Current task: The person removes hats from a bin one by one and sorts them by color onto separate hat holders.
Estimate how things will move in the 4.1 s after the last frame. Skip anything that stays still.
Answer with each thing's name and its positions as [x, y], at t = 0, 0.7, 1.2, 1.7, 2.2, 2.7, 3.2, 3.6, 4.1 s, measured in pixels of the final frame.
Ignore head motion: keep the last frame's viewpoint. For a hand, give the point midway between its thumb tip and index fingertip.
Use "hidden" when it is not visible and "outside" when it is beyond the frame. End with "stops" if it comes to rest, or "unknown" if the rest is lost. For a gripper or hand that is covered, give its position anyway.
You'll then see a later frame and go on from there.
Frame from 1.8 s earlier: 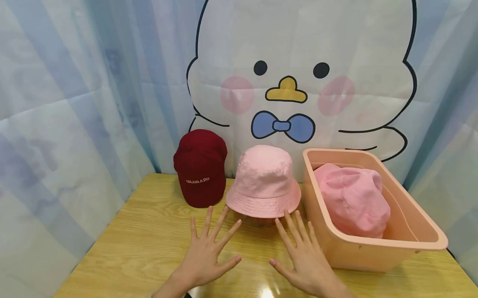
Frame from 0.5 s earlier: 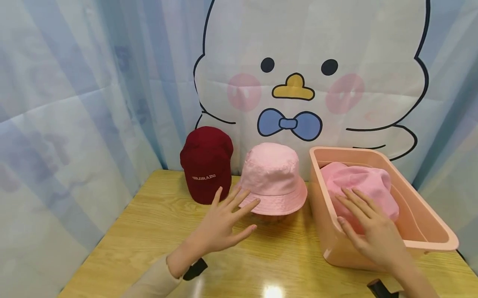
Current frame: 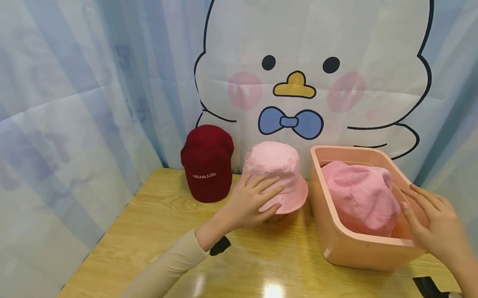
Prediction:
pink bucket hat with strawberry embroidery: [362, 197] [362, 197] [362, 197] [372, 201] [369, 197] [371, 191] [375, 181] [367, 173] [343, 168]
left hand: [283, 196] [326, 178] [360, 186] [362, 184] [365, 178] [370, 160] [373, 140] [370, 119] [342, 104]
right hand: [400, 194] [412, 194] stops

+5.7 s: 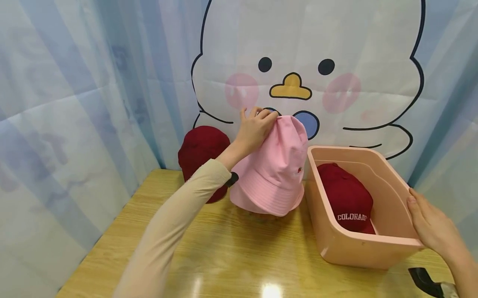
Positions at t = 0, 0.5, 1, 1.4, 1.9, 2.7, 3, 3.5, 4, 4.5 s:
left hand: [277, 119] [261, 128] [253, 128] [245, 137] [227, 166] [230, 189] [230, 187] [234, 181] [230, 168] [229, 175]

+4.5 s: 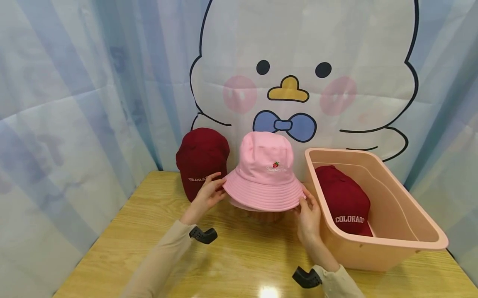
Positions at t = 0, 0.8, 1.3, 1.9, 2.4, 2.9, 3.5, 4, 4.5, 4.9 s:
pink bucket hat with strawberry embroidery: [265, 172] [265, 184] stops
left hand: [226, 176] [234, 197] [235, 202] [236, 201] [234, 200] [228, 197] [251, 174] [286, 150] [328, 149] [344, 169]
right hand: [300, 190] [296, 203] [295, 208] [294, 209] [301, 217] [306, 213] [379, 197] [408, 194] [401, 197] [403, 199]

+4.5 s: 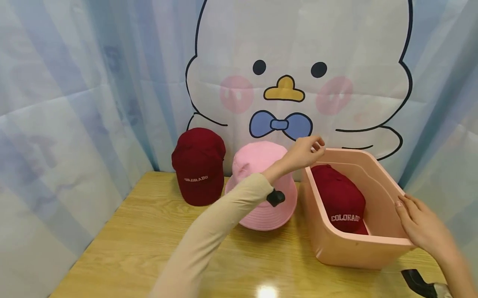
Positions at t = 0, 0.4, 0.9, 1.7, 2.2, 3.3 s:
maroon COLORADO baseball cap: [341, 199] [341, 199] [344, 202] [346, 202] [349, 204] [363, 167]
left hand: [324, 148] [340, 169] [350, 178] [352, 186] [358, 177] [366, 121]

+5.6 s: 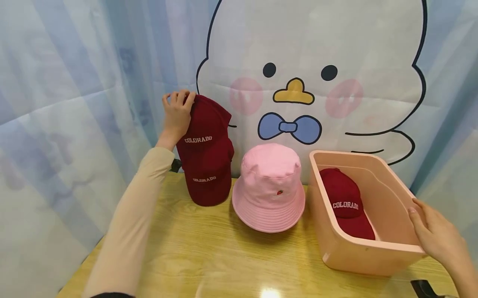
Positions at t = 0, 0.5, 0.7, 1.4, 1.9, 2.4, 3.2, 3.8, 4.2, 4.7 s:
maroon COLORADO baseball cap: [202, 134] [208, 156] [209, 161] [200, 130] [208, 160] stops
left hand: [197, 97] [209, 124] [209, 134] [192, 98] [208, 132] [206, 127] [206, 137] [188, 150] [180, 171] [185, 182]
right hand: [412, 201] [411, 202] [411, 202] [411, 201] [411, 202] [411, 201] [411, 201] [358, 201] [281, 204] [226, 197]

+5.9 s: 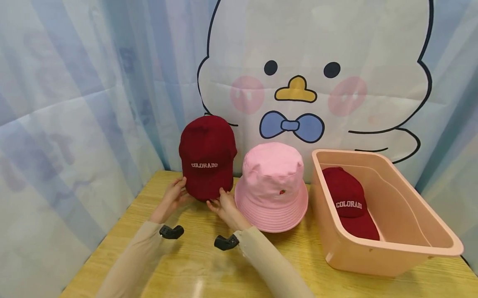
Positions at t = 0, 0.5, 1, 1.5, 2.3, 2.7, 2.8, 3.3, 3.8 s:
left hand: [190, 176] [190, 185] [190, 187] [185, 189] [203, 180] [226, 176] [232, 175] [270, 155] [316, 147]
right hand: [222, 185] [222, 192] [218, 193] [217, 195] [277, 183] [335, 192] [351, 194] [417, 197] [406, 199]

